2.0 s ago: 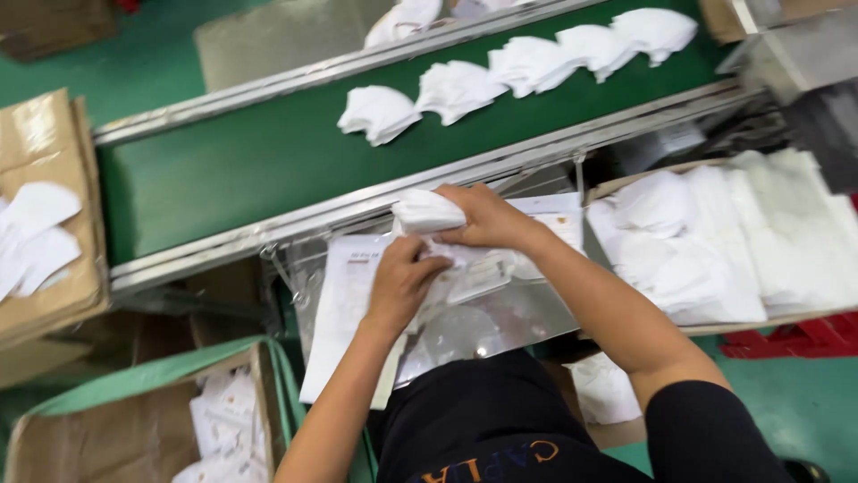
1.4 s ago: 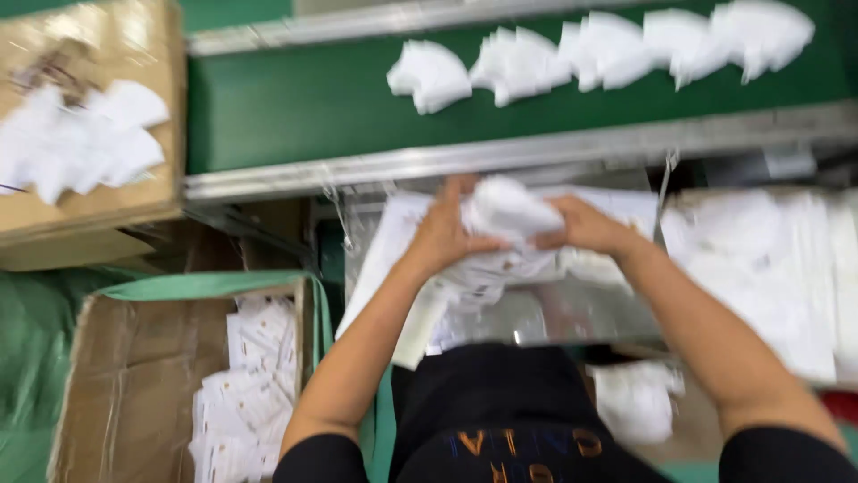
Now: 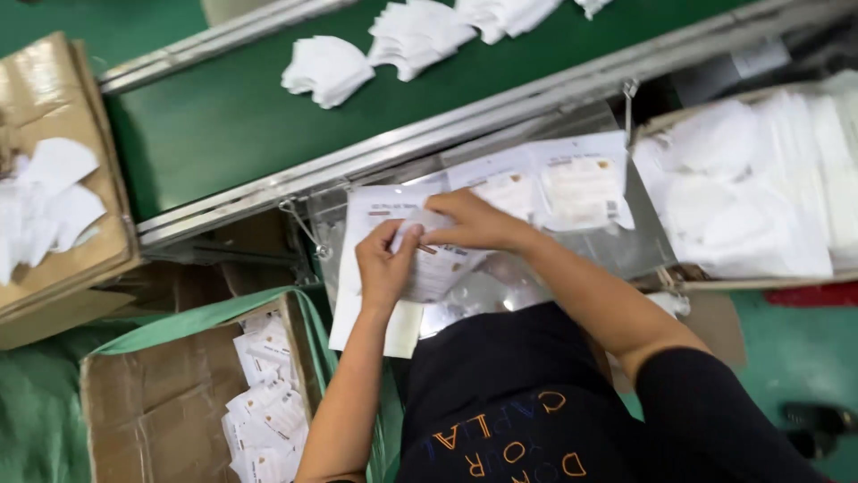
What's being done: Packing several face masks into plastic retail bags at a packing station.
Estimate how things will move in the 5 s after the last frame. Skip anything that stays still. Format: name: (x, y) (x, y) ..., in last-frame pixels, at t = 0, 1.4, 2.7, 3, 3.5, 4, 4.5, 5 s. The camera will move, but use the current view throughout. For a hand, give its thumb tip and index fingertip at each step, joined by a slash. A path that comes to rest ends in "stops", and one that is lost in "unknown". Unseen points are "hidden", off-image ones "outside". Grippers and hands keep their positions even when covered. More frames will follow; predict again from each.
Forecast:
printed plastic mask bag: (436, 258) (552, 148) stops
stack of white face masks: (327, 70) (327, 70) (267, 104) (307, 56) (375, 95) outside (326, 61) (331, 71)
left hand: (416, 233)/(413, 230) (383, 165)/(368, 149) (282, 117)/(254, 119) (322, 68)/(332, 79) (405, 144)/(379, 95) outside (359, 107)/(316, 29) (363, 101)/(338, 32)
right hand: (426, 241)/(430, 222) (548, 78)/(578, 20) (332, 96)/(326, 50) (346, 131)/(328, 69) (399, 141)/(383, 78) outside (354, 84)/(349, 50) (339, 110)/(341, 43)

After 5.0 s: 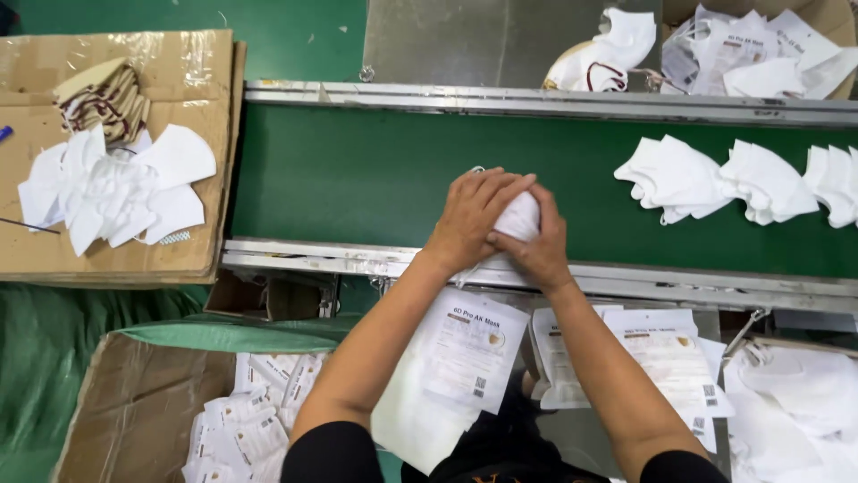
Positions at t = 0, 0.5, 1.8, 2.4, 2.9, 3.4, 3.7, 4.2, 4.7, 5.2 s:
stack of white face masks: (516, 221) (566, 252) (662, 447) (559, 309) (556, 332) (567, 358) (570, 365) hidden hidden hidden
printed plastic mask bag: (472, 349) (472, 349) (519, 385) (550, 412) (554, 419) (558, 416) (568, 417) (555, 417) (532, 387) (583, 314)
left hand: (508, 223)/(528, 168) (479, 267)/(474, 265) (528, 357)/(529, 346) (549, 364)/(554, 357) (545, 386)/(539, 324) (561, 398)/(542, 355) (581, 400)/(567, 359) (526, 363)/(525, 355) (515, 322)/(512, 318) (547, 307)/(536, 276)
right hand: (485, 228)/(521, 172) (575, 249)/(575, 228) (634, 419)/(628, 399) (569, 332)/(572, 277) (579, 371)/(561, 328) (582, 392)/(568, 365) (591, 398)/(572, 379) (571, 391)/(558, 358) (560, 388)/(558, 377) (682, 179)/(732, 127)

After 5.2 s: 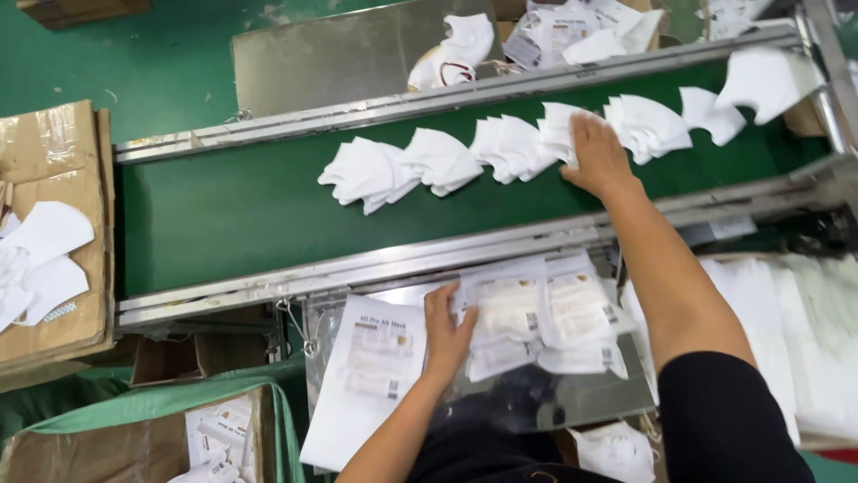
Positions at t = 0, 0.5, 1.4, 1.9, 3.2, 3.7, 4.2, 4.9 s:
stack of white face masks: (367, 173) (384, 183) (439, 188) (523, 130) (392, 205) (381, 232) (475, 268) (460, 309)
printed plastic mask bag: (379, 352) (379, 352) (379, 352) (379, 352) (379, 352) (379, 352) (406, 366) (450, 399)
left hand: (474, 310)/(457, 285) (370, 176)/(332, 170) (463, 220)/(444, 150) (411, 161)/(384, 135) (410, 235)/(386, 185) (407, 252)/(379, 198) (406, 330)/(406, 324) (456, 354)/(447, 345)
right hand: (560, 165)/(582, 111) (497, 143)/(509, 124) (439, 216)/(451, 127) (474, 166)/(480, 151) (401, 220)/(412, 170) (417, 243)/(412, 206) (504, 257)/(500, 230) (469, 306)/(467, 277)

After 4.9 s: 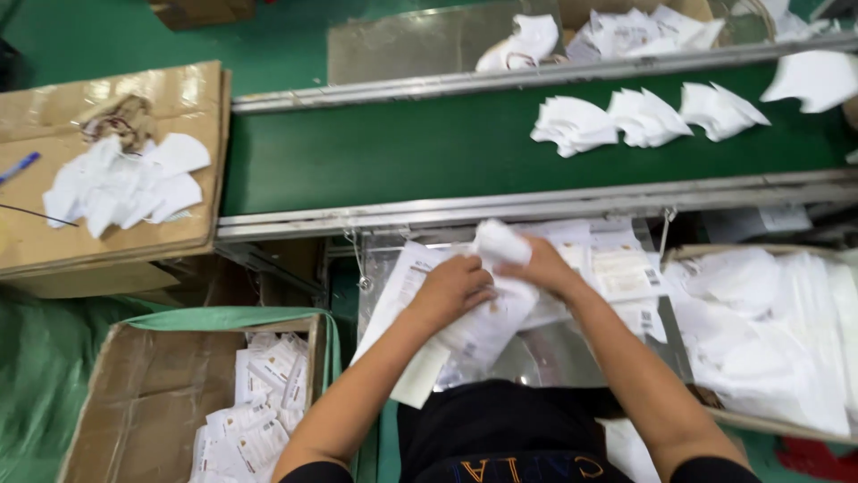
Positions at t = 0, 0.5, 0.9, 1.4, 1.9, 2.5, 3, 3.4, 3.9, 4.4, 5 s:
stack of white face masks: (501, 248) (537, 240) (496, 220) (511, 220) (505, 240) (519, 271) (525, 284) hidden hidden hidden hidden
printed plastic mask bag: (485, 319) (506, 293) (507, 281) (496, 278) (487, 297) (485, 319) (503, 315) (513, 323) (503, 303) (500, 301) (498, 312)
left hand: (491, 296)/(484, 287) (487, 281)/(502, 270) (505, 272)/(502, 262) (509, 283)/(511, 274) (495, 274)/(478, 237) (508, 294)/(492, 265) (528, 307)/(511, 280) (501, 323)/(492, 299) (492, 288)/(487, 283) (492, 288)/(486, 284) (482, 276)/(474, 279)
right hand: (506, 266)/(506, 243) (549, 257)/(538, 235) (507, 233)/(509, 198) (527, 260)/(505, 224) (529, 270)/(512, 238) (547, 303)/(531, 283) (545, 308)/(532, 287) (517, 325)/(503, 304) (496, 302)/(498, 288) (489, 300)/(502, 293) (493, 311)/(500, 308)

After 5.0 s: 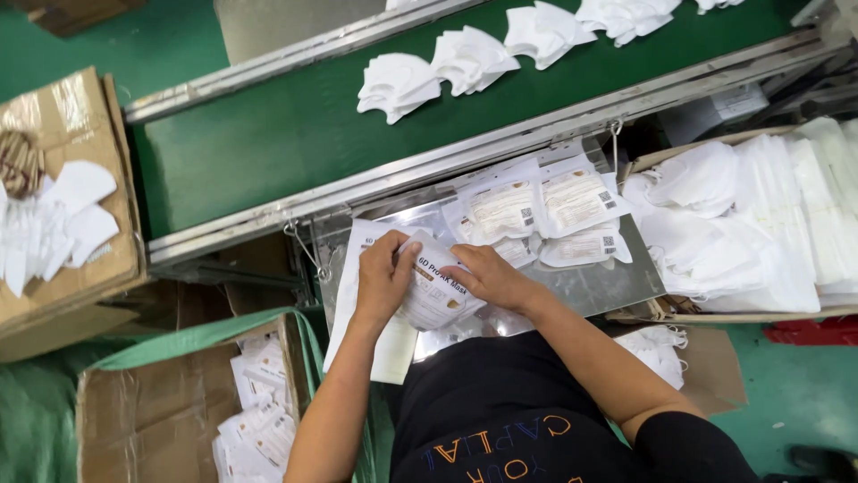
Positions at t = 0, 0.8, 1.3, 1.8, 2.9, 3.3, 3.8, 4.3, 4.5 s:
printed plastic mask bag: (578, 196) (578, 196) (555, 211) (321, 318) hidden hidden hidden hidden hidden
printed plastic mask bag: (501, 205) (501, 205) (512, 238) (293, 384) hidden hidden hidden hidden hidden
printed plastic mask bag: (436, 284) (454, 230) (533, 207) (342, 273) hidden hidden hidden hidden hidden
stack of white face masks: (398, 86) (398, 86) hidden hidden (327, 130) (319, 132) (381, 113) (418, 99) (447, 105)
left hand: (418, 245)/(412, 249) (404, 200)/(407, 210) (527, 201)/(503, 212) (332, 331)/(336, 300) (321, 139)/(284, 135) (319, 146)/(311, 141) (376, 123)/(369, 114) (417, 98)/(413, 97) (440, 127)/(420, 76)
right hand: (443, 274)/(451, 267) (603, 224)/(601, 220) (606, 208)/(605, 178) unknown

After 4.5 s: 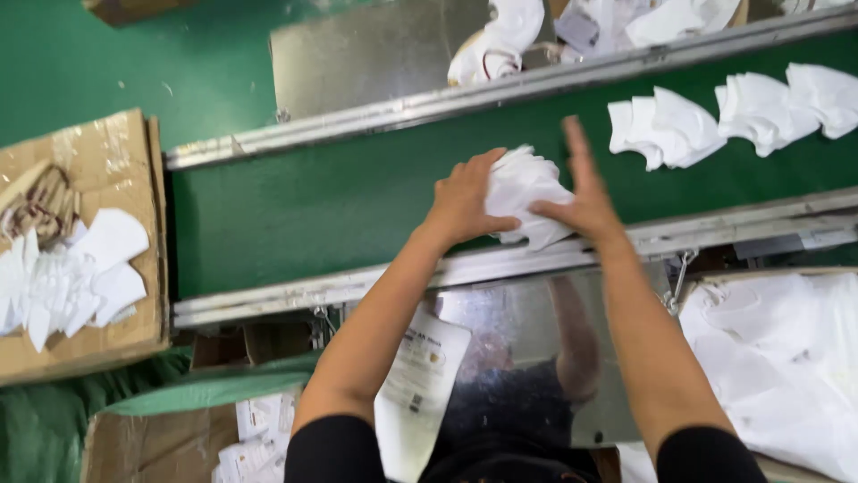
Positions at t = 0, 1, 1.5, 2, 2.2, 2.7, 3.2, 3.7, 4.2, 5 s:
stack of white face masks: (527, 197) (503, 264) (535, 342) (542, 416) (538, 390) (529, 347) (520, 349) (550, 340) (545, 352) (535, 340)
printed plastic mask bag: (422, 365) (422, 365) (422, 365) (422, 365) (422, 365) (419, 368) (451, 375) (404, 354) (425, 352) (522, 395)
left hand: (512, 210)/(498, 151) (507, 254)/(497, 188) (432, 301)/(417, 273) (535, 409)/(532, 354) (527, 378)/(532, 333) (450, 333)/(443, 306) (479, 343)/(482, 324) (421, 326)/(425, 318) (437, 331)/(426, 332) (511, 375)/(495, 365)
right hand: (525, 212)/(567, 123) (518, 231)/(516, 209) (556, 283)/(553, 275) (532, 397)/(542, 359) (524, 396)/(543, 341) (547, 345)/(543, 318) (525, 332)/(522, 299) (571, 333)/(580, 303) (564, 334)/(573, 302) (538, 345)/(535, 302)

